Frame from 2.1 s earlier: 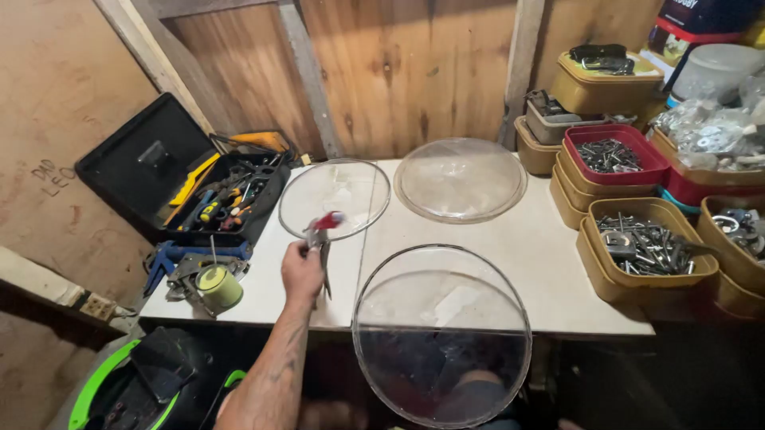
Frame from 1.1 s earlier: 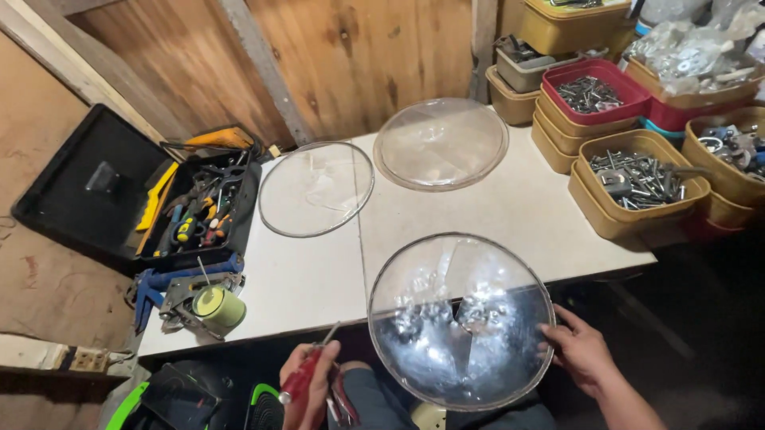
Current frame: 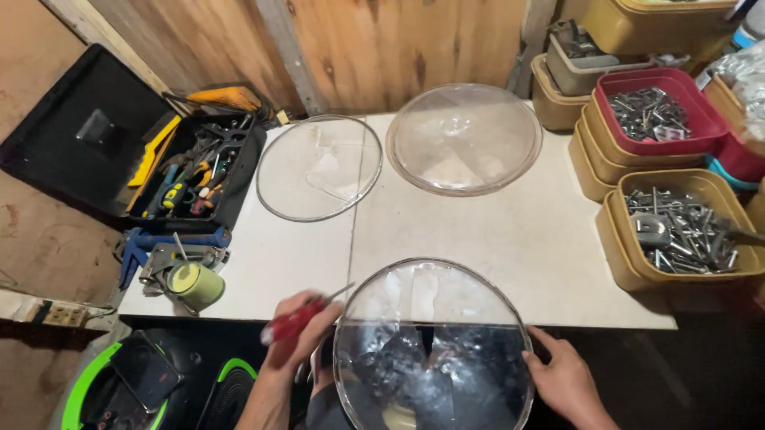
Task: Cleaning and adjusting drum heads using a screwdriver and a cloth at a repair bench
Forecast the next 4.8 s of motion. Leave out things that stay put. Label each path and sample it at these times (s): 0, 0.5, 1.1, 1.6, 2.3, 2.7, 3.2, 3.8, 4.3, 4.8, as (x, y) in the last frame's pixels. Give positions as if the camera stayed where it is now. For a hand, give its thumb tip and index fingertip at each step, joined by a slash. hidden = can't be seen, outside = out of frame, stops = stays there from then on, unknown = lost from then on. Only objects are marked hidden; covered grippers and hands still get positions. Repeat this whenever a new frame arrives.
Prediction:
torn clear drum head with metal rim: (433, 354) (435, 357) (425, 349) (425, 346) (424, 344) (424, 343) (423, 342) (440, 347) stops
red-handled screwdriver clamped in locking pliers: (305, 315) (371, 312) (381, 290) (380, 289) (381, 283) (387, 278) (389, 278) (388, 286) (391, 279) (394, 286)
left hand: (342, 304)/(331, 319) (390, 309)/(388, 289) (388, 275)/(386, 275) (390, 279)/(386, 279) (391, 279)/(384, 277) (394, 276)/(390, 273) (397, 272)/(392, 272) (397, 277)/(390, 280) (400, 277)/(395, 273) (403, 273)/(402, 277)
right hand: (527, 354)/(529, 325) (497, 343)/(505, 315) (418, 299)/(426, 273) (417, 297)/(425, 273) (416, 298)/(424, 275) (414, 300)/(424, 275) (414, 303)/(424, 277) (422, 305)/(433, 269) stops

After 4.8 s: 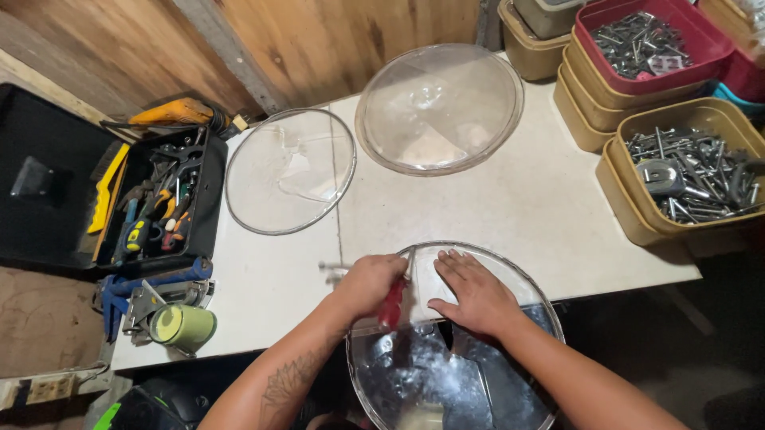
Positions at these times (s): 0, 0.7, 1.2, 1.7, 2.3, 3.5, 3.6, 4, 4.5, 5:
red-handled screwdriver clamped in locking pliers: (394, 290) (396, 281) (401, 284) (407, 291) (408, 290) (410, 288) (405, 278) (408, 276) (410, 282) (414, 290)
left hand: (401, 274)/(401, 278) (403, 271)/(402, 271) (407, 274)/(403, 276) (410, 273)/(415, 277) (411, 274)/(414, 278) (413, 274)/(415, 275) (414, 276)/(406, 272) (415, 270)/(413, 267) (413, 267)/(417, 269) (421, 275)/(422, 274)

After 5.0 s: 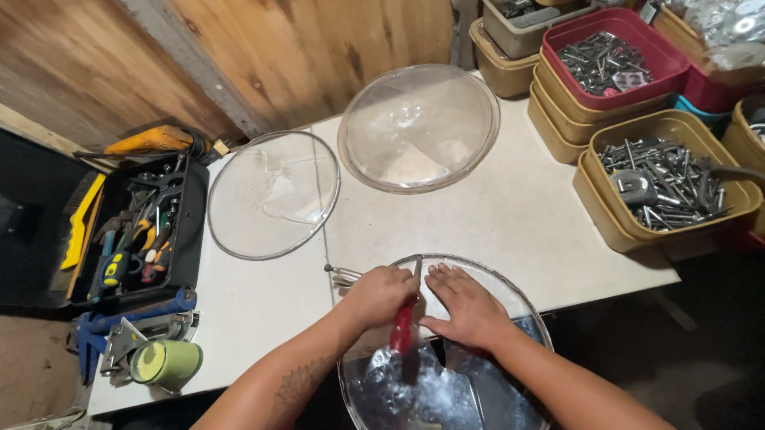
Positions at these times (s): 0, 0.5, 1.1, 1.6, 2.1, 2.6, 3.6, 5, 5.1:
red-handled screwdriver clamped in locking pliers: (405, 309) (401, 299) (405, 298) (406, 298) (408, 292) (411, 303) (414, 302) (409, 287) (414, 298)
left hand: (412, 293)/(412, 292) (409, 281)/(401, 287) (412, 284)/(410, 284) (414, 284)/(415, 285) (417, 280)/(415, 278) (422, 291)/(419, 287) (423, 289)/(423, 284) (423, 273)/(420, 273) (425, 287)/(423, 282)

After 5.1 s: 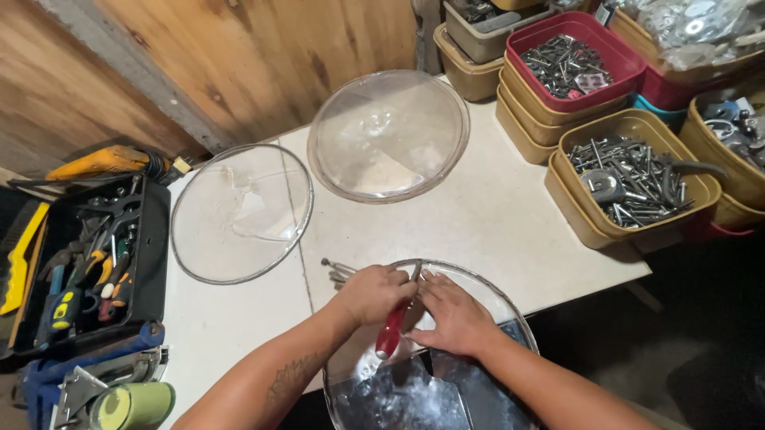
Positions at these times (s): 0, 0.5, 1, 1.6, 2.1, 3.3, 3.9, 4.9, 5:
torn clear drum head with metal rim: (432, 360) (432, 363) (433, 363) (432, 388) (430, 387) (429, 382) stops
red-handled screwdriver clamped in locking pliers: (398, 313) (402, 299) (407, 311) (327, 379) (381, 350) (374, 330) (381, 350) (386, 342) (384, 337)
left hand: (409, 301)/(406, 295) (416, 293)/(410, 284) (419, 300)/(414, 295) (352, 373)/(337, 354) (379, 333)/(381, 331) (377, 319)/(377, 318) (383, 330)/(385, 320) (384, 321)/(389, 313) (381, 319)/(385, 313)
right hand: (406, 335)/(413, 290) (405, 336)/(414, 292) (405, 338)/(416, 290) (390, 343)/(389, 314) (391, 331)/(390, 306) stops

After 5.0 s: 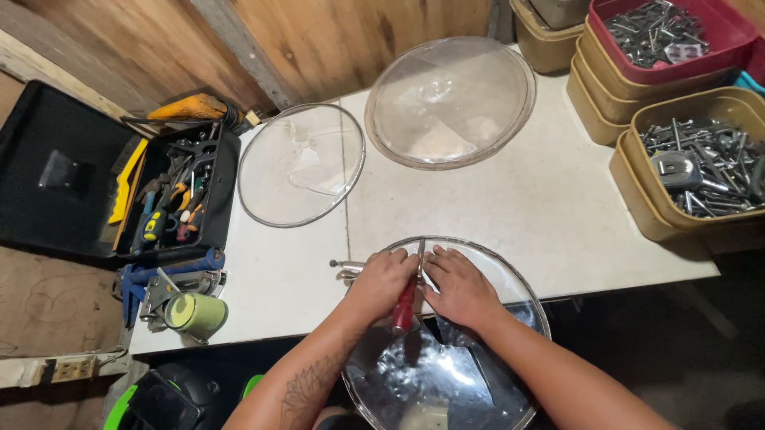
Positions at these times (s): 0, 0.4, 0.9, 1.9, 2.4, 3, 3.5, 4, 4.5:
red-handled screwdriver clamped in locking pliers: (410, 289) (408, 279) (405, 283) (406, 281) (409, 281) (410, 280) (408, 274) (412, 285) (395, 259)
left hand: (410, 272)/(414, 268) (415, 271)/(410, 264) (409, 268)/(414, 267) (413, 265)/(415, 267) (416, 268)/(416, 269) (416, 265)/(420, 267) (418, 261)/(417, 266) (419, 269)/(422, 269) (408, 262)/(402, 248)

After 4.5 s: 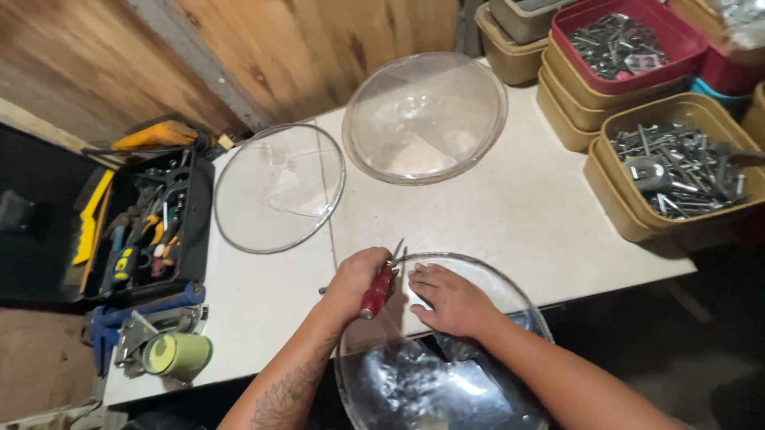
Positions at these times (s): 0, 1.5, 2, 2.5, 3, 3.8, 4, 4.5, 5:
red-handled screwdriver clamped in locking pliers: (384, 281) (392, 293) (399, 293) (397, 298) (397, 291) (402, 304) (395, 287) (404, 301) (400, 299)
left hand: (398, 282)/(390, 268) (401, 285)/(392, 281) (406, 284)/(401, 279) (403, 281)/(404, 282) (407, 283)/(402, 280) (408, 290)/(410, 285) (405, 279)/(406, 270) (410, 291)/(411, 284) (408, 289)/(412, 282)

